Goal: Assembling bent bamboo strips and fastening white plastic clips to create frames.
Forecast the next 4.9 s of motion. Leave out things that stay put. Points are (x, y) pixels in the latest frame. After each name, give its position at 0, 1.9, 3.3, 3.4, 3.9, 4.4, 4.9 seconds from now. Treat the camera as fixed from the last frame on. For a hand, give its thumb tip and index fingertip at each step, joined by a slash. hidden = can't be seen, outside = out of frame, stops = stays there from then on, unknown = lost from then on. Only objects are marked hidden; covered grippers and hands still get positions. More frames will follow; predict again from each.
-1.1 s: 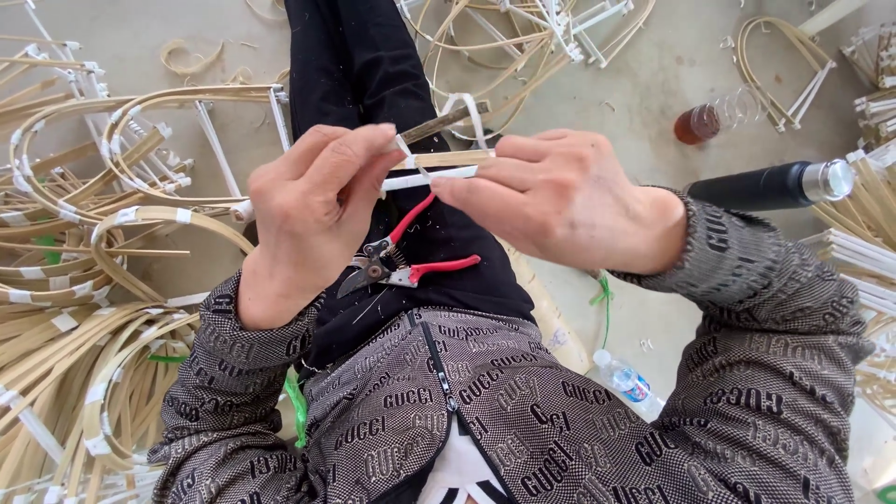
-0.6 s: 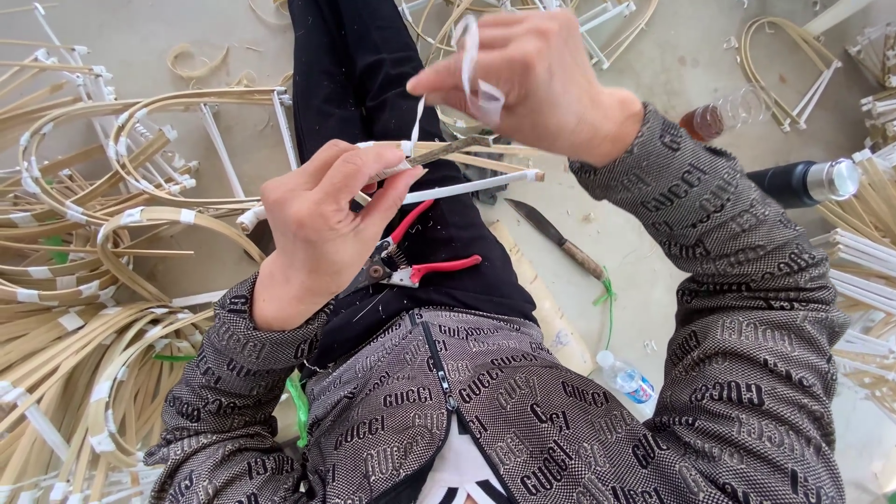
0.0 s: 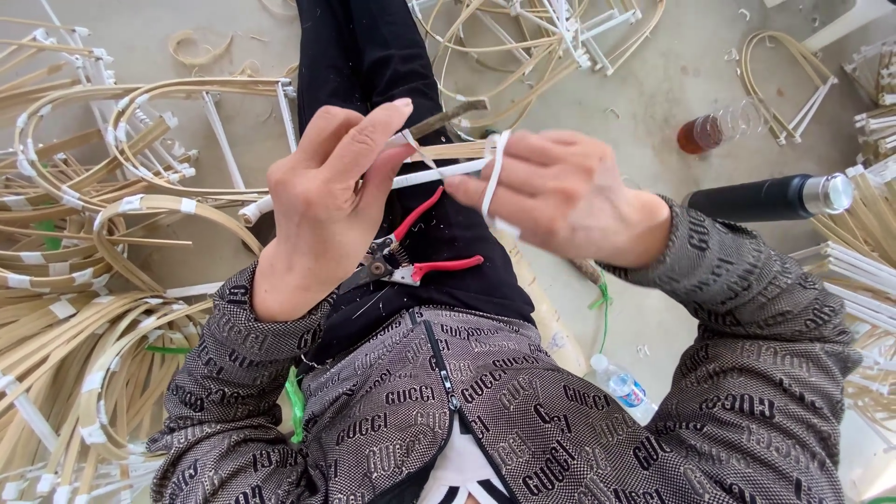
bent bamboo frame with white-wrapped crossbars: (413, 154) (389, 137) (385, 144) (387, 154) (389, 168) (396, 180) (395, 177)
white plastic binding strip: (493, 168) (360, 109) (437, 158) (442, 164) (493, 111) (400, 159) (416, 157)
left hand: (404, 141)/(399, 109) (370, 138)/(354, 133) (408, 175)/(398, 148) (417, 184)/(401, 155) (400, 182)/(389, 162) (408, 186)/(390, 165) (427, 203)/(411, 193)
right hand: (492, 208)/(459, 186) (481, 94)/(471, 64) (474, 185)/(471, 170) (463, 166)/(462, 155) (523, 43)/(512, 23) (433, 163)/(411, 160) (421, 151)/(425, 136)

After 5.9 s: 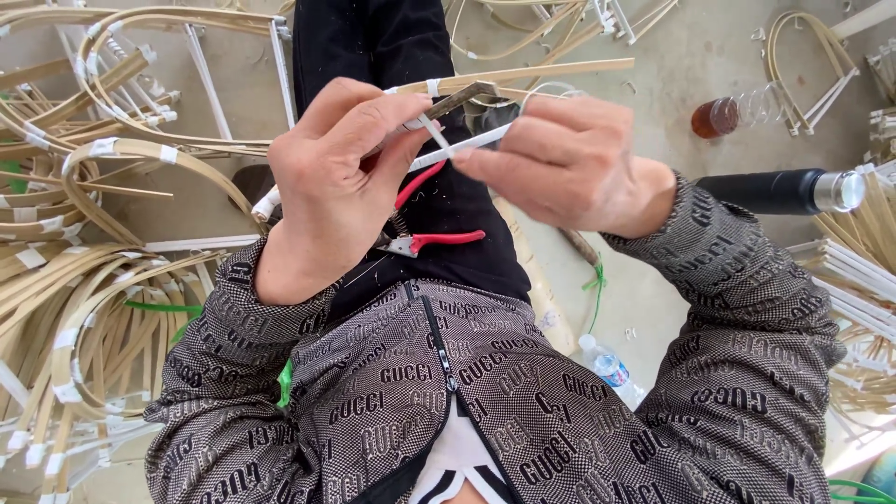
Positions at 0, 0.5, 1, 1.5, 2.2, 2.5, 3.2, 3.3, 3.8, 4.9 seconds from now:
bent bamboo frame with white-wrapped crossbars: (427, 112) (406, 134) (422, 126) (416, 139) (414, 144) (414, 145) (423, 133) (424, 140) (410, 127) (409, 136)
white plastic binding strip: (445, 143) (417, 134) (453, 162) (451, 119) (472, 182) (494, 137) (482, 109) (454, 105) (454, 139) (455, 119)
left hand: (428, 127)/(422, 103) (425, 141)/(407, 128) (434, 150)/(424, 128) (442, 153)/(425, 137) (471, 193)/(461, 179) (472, 191)/(461, 179) (441, 144)/(434, 115) (446, 157)/(434, 134) (453, 166)/(443, 155) (439, 150)/(433, 124)
right hand: (481, 168)/(469, 160) (469, 116)/(481, 102) (479, 184)/(476, 175) (480, 105)/(470, 97) (467, 160)/(472, 177) (487, 169)/(492, 151) (479, 113)/(505, 102) (471, 92)/(493, 83) (465, 131)/(471, 116) (470, 118)/(498, 110)

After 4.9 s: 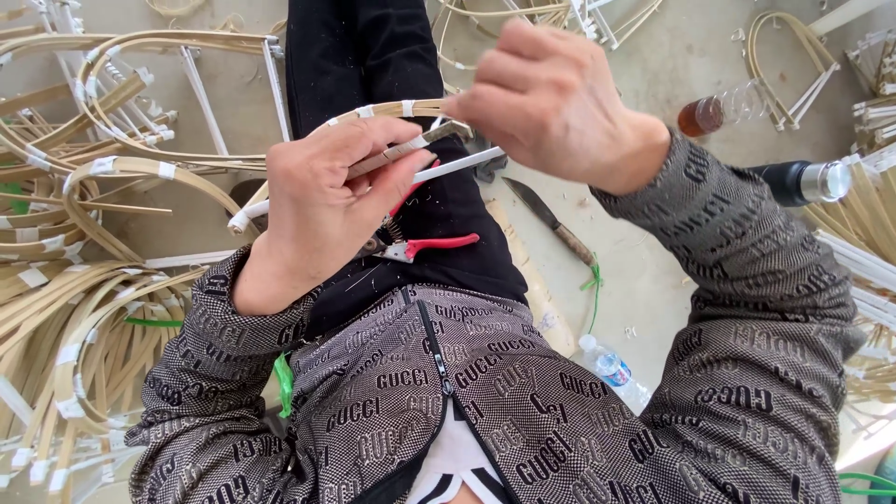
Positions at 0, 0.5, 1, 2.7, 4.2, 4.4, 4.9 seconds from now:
bent bamboo frame with white-wrapped crossbars: (392, 140) (366, 122) (397, 138) (369, 118) (404, 143) (406, 146) (384, 137)
white plastic binding strip: (438, 122) (427, 133) (445, 123) (394, 122) (457, 175) (438, 181) (438, 125)
left hand: (423, 153)/(414, 127) (425, 148)/(412, 132) (416, 148)/(408, 121) (411, 159)/(392, 147) (413, 142)/(407, 115) (420, 138)/(413, 107) (436, 179)/(426, 156)
right hand: (453, 120)/(480, 111) (461, 160)/(436, 135) (485, 136)/(457, 119) (497, 69)/(472, 36) (479, 196)/(507, 188) (455, 217)/(467, 206) (446, 111)/(455, 102)

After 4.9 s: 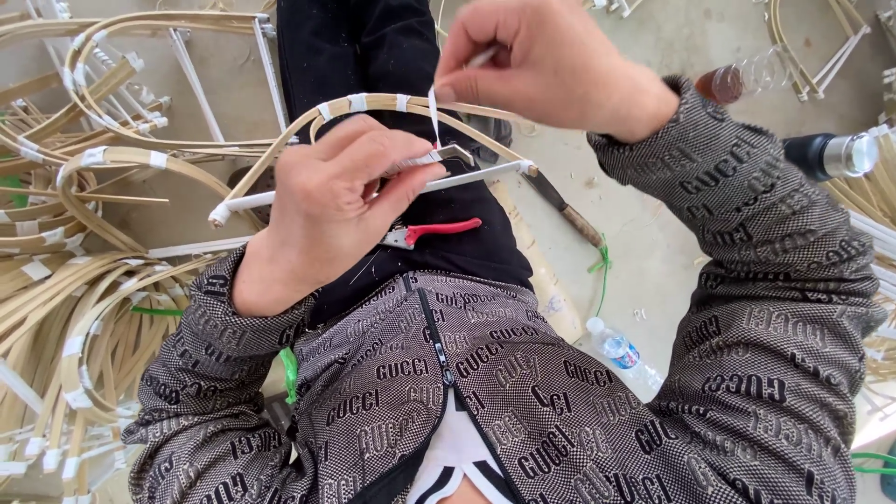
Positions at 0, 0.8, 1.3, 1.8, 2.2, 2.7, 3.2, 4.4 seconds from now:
bent bamboo frame with white-wrapped crossbars: (378, 126) (393, 141) (395, 132) (350, 142) (338, 112) (379, 152) (406, 136) (415, 134)
white plastic binding strip: (435, 112) (431, 111) (425, 140) (402, 117) (439, 121) (429, 104) (469, 86) (497, 150)
left hand: (433, 170)/(423, 147) (421, 159)/(417, 140) (395, 135)/(396, 112) (351, 143)/(347, 141) (373, 151)/(365, 156) (360, 150)/(374, 133) (397, 148)/(411, 140) (452, 161)/(457, 137)
right hand: (444, 98)/(453, 87) (448, 96)/(469, 85) (477, 181)/(468, 164) (441, 87)/(454, 81) (403, 150)/(387, 132) (399, 112)/(386, 105) (431, 126)/(431, 112) (485, 169)/(489, 127)

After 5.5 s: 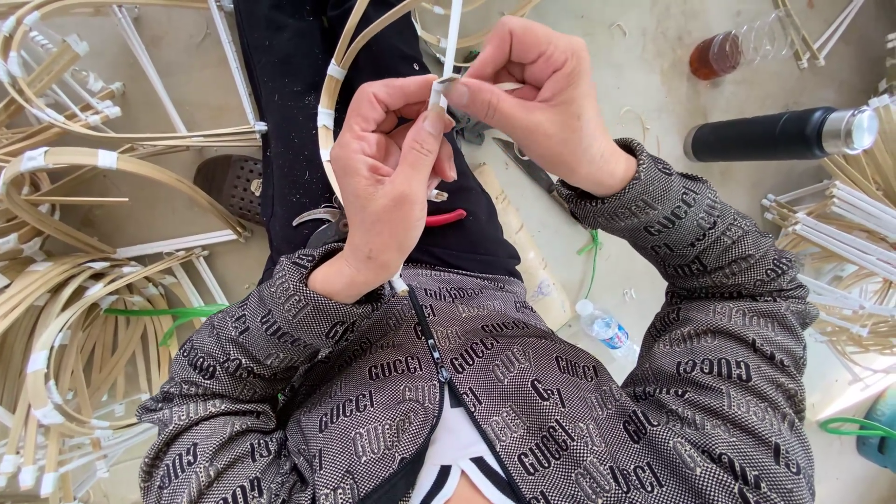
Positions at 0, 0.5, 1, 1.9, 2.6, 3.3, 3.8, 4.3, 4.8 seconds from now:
bent bamboo frame with white-wrapped crossbars: (399, 98) (419, 130) (436, 176) (365, 265) (376, 283) (376, 283) (384, 289) (384, 284) (392, 290)
white plastic binding strip: (497, 88) (508, 53) (558, 91) (470, 195) (470, 211) (465, 187) (437, 216) (462, 236) (494, 195)
left hand: (436, 114)/(435, 89) (385, 23)/(393, 20) unknown
right hand: (460, 94)/(474, 86) (490, 63)/(489, 49) (518, 94)/(516, 78) (453, 201)/(455, 183) (465, 208)/(486, 198) (467, 185)/(490, 170) (463, 214)/(424, 196) (467, 285)/(468, 266) (478, 206)/(499, 197)

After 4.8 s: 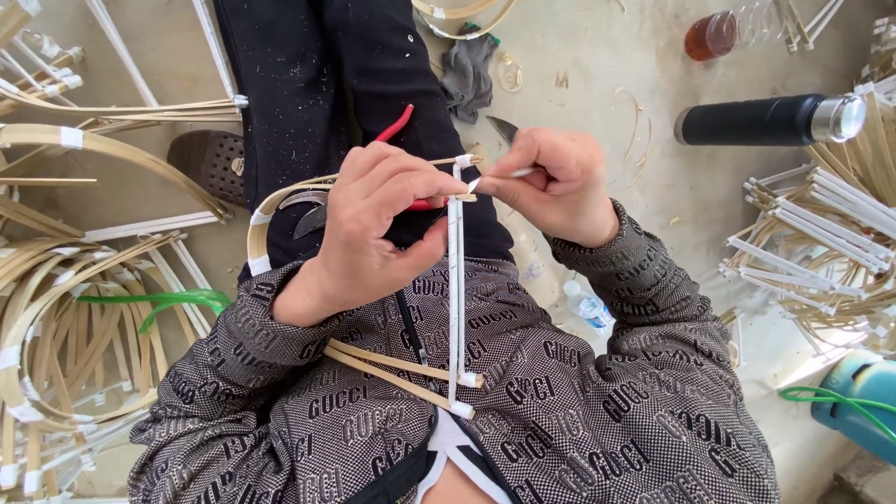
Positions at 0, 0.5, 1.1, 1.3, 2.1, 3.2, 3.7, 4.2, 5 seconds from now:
bent bamboo frame with white-wrapped crossbars: (392, 280) (383, 282) (380, 280) (380, 280) (380, 274) (372, 273) (381, 281) (377, 268) (378, 249)
white plastic binding strip: (497, 178) (465, 181) (464, 201) (462, 195) (455, 173) (455, 148) (442, 143) (412, 195) (418, 121)
left hand: (444, 217)/(457, 187) (469, 203)/(445, 196) (461, 197)/(440, 198) (462, 198)/(440, 197) (439, 199)/(438, 156) (434, 172)/(419, 156) (457, 192)/(445, 173) (406, 164)/(421, 138) (393, 115)/(406, 82)
right hand: (480, 189)/(502, 180) (476, 183)/(465, 176) (480, 204)/(461, 186) (475, 198)/(466, 196) (462, 176)/(460, 172) (458, 149)/(470, 148) (451, 127)/(476, 107) (447, 223)/(432, 207) (465, 100)/(459, 83)

